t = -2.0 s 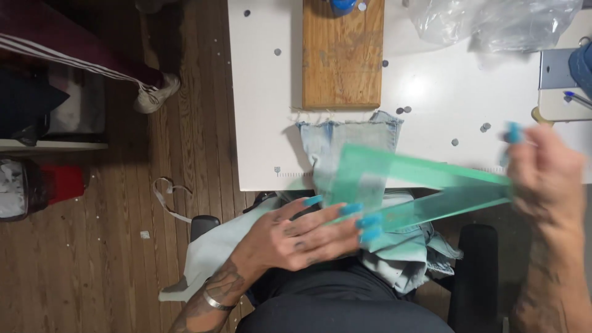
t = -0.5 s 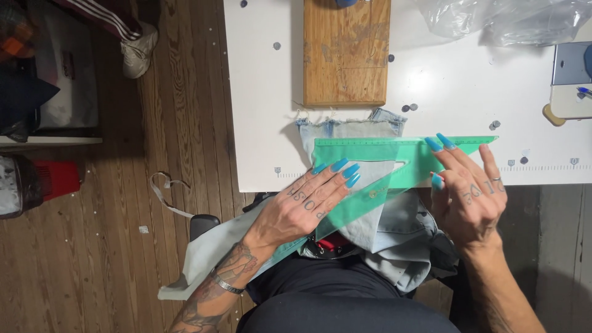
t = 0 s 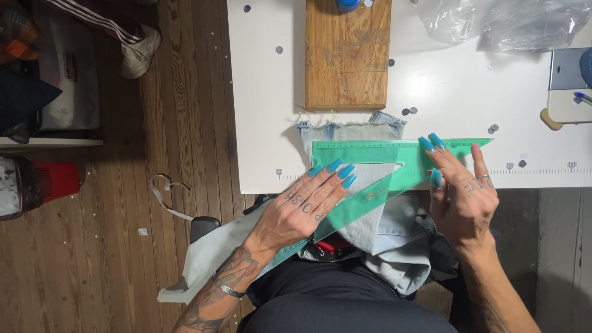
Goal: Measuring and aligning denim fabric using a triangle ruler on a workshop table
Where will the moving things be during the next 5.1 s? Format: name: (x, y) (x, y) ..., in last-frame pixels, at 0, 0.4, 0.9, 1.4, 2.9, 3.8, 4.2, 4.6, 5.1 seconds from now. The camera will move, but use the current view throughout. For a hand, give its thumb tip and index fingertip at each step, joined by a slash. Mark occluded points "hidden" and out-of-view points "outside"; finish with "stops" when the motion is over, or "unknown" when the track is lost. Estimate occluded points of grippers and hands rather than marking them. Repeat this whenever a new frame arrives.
green triangle ruler: (376, 179) (376, 179) (375, 179) (375, 180) (373, 180) (370, 183) (368, 184) (358, 187) (357, 188)
left hand: (328, 200)/(345, 186) (327, 199)/(345, 185) (325, 195)/(345, 185) (327, 200)/(350, 179) (323, 199)/(348, 176) (337, 215)/(343, 176) (346, 223)/(343, 176) (337, 220)/(340, 180) (320, 211)/(340, 183)
right hand: (441, 175)/(433, 151) (440, 173)/(432, 152) (440, 173)/(431, 154) (440, 172)/(430, 154) (439, 174)/(432, 154) (449, 137)/(457, 140) (419, 143)/(432, 151) (368, 140)/(362, 128) (376, 134)/(367, 137)

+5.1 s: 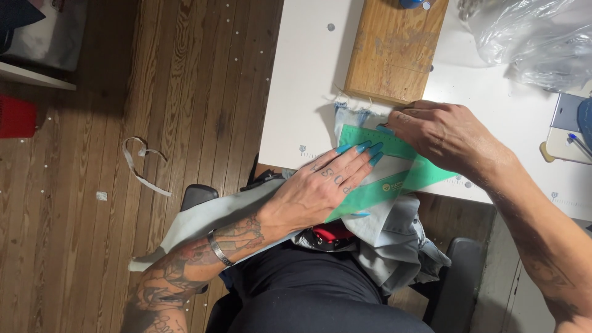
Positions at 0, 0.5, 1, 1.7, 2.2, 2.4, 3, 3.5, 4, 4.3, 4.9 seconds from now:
right hand: (411, 126)/(402, 127) (393, 126)/(399, 127) (406, 128)/(403, 120) (394, 127)/(402, 127) (404, 116)/(402, 112) (400, 122)/(395, 117) (384, 127)/(393, 123) (386, 122)/(392, 126) (381, 122)/(391, 120) (379, 122)/(385, 123) (389, 122)/(394, 118)

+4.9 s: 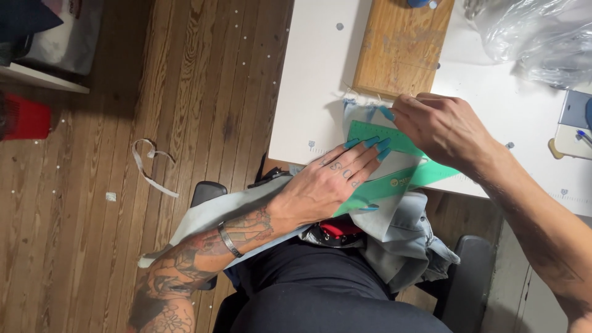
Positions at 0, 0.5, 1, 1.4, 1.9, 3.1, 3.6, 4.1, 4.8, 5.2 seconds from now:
green triangle ruler: (398, 167) (398, 168) (399, 166) (396, 167) (395, 165) (399, 165) (475, 184) (540, 153) outside outside
light blue denim jeans: (382, 206) (382, 206) (382, 206) (382, 206) (382, 206) (382, 206) (393, 195) (407, 193) (507, 305) outside
left hand: (356, 183)/(381, 159) (355, 184)/(381, 160) (374, 199)/(383, 156) (371, 206)/(379, 157) (369, 210)/(376, 160) (355, 183)/(383, 158) (348, 146)/(386, 148) (375, 124)/(384, 118) (506, 293)/(530, 262) outside
right hand: (396, 117)/(400, 113) (398, 122)/(407, 127) (390, 123)/(390, 115) (371, 118)/(370, 105) (374, 126)/(374, 115) (443, 113)/(449, 110) (587, 210)/(591, 198) outside/(579, 231) outside outside

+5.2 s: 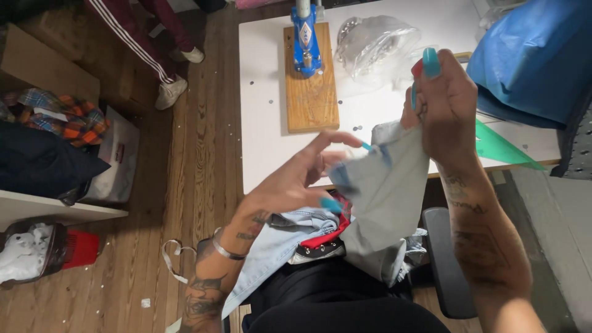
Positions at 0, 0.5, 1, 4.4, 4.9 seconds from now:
green triangle ruler: (495, 145) (495, 145) (495, 145) hidden (431, 121)
light blue denim jeans: (375, 208) (354, 203) (329, 170) (342, 166) (324, 166)
left hand: (344, 203)/(361, 151) (323, 150)/(317, 162) (312, 127)/(314, 133) (368, 156)/(372, 133) (433, 134)/(437, 120)
right hand: (423, 61)/(416, 87) (372, 104)/(376, 104) (364, 152)/(364, 156) unknown

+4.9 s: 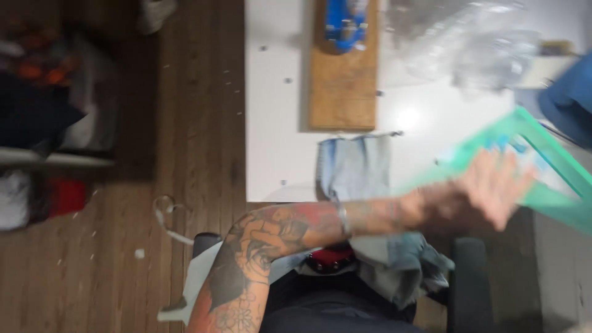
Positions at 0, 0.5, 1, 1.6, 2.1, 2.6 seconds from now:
green triangle ruler: (513, 166) (385, 181) (382, 185) (389, 188) hidden hidden
light blue denim jeans: (363, 199) (363, 199) (363, 199) (337, 189) (345, 203) (379, 264)
left hand: (515, 189)/(526, 170) (368, 210)/(373, 191) (379, 224)/(370, 193) (298, 174)/(304, 151) (333, 179)/(325, 168) (390, 204)/(383, 202)

